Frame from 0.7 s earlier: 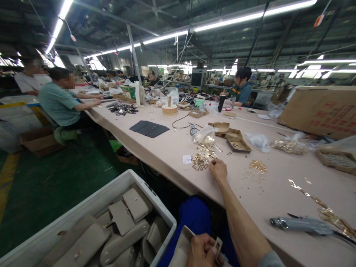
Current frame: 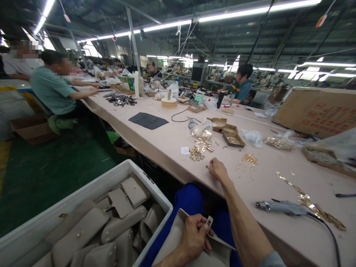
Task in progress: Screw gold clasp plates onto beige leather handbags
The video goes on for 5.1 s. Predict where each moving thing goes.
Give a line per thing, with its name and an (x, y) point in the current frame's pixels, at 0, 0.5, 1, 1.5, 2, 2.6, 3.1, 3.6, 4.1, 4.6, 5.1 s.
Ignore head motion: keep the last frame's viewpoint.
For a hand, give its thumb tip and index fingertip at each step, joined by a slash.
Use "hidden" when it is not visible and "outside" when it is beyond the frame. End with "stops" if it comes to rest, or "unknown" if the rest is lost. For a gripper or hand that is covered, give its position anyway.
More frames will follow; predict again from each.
beige leather handbag: (195, 246) (199, 253) outside outside outside outside outside outside outside stops
gold clasp plate: (207, 166) (208, 169) (210, 172) (212, 220) (210, 221) (211, 221) (213, 224) (213, 225) stops
left hand: (213, 222)/(211, 228) (211, 220)/(212, 229) (211, 221)/(213, 228) (215, 221)/(218, 227) (213, 225)/(217, 225) (215, 226)/(217, 228) (217, 227)/(218, 228) (216, 228)/(218, 227) (216, 228)/(218, 227) (216, 229)/(218, 229) (216, 227)/(217, 231)
right hand: (211, 166)/(210, 164) (209, 169)/(209, 167) (210, 174)/(209, 174) (214, 216)/(212, 216) (213, 216)/(212, 215) (213, 216)/(212, 215) (215, 217)/(215, 221) stops

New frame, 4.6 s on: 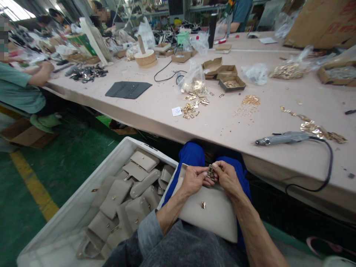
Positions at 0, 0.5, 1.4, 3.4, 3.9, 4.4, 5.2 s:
beige leather handbag: (207, 205) (207, 205) (208, 189) hidden hidden (213, 175) (208, 204)
gold clasp plate: (211, 171) (211, 171) (210, 168) hidden hidden (212, 163) (212, 167)
grey electric screwdriver: (283, 139) (283, 139) (282, 138) (295, 116) (296, 117) (304, 118) (255, 164)
right hand: (212, 164)/(213, 169) (212, 164)/(212, 168) (275, 132)/(303, 139) (303, 104)/(300, 113) (303, 105)/(301, 114) (311, 104)/(311, 112) (240, 152)/(241, 156)

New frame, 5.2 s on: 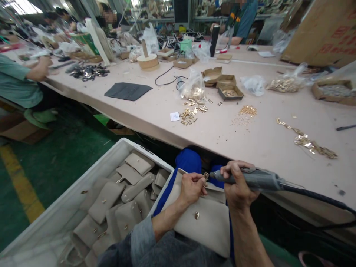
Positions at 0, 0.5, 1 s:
grey electric screwdriver: (248, 179) (239, 178) (232, 172)
right hand: (234, 164)/(234, 168) (221, 165)/(224, 168) (210, 167)/(214, 171)

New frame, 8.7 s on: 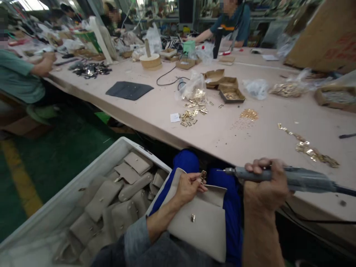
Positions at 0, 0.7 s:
grey electric screwdriver: (281, 177) (232, 184)
right hand: (275, 159)/(276, 166) (222, 168)/(222, 174)

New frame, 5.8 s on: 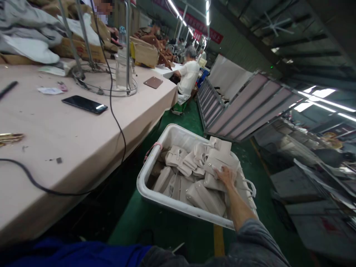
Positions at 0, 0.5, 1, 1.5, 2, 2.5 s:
beige leather handbag: (218, 169) (170, 201) outside hidden hidden hidden
right hand: (219, 169)/(224, 169) (186, 185)/(181, 180) outside unknown

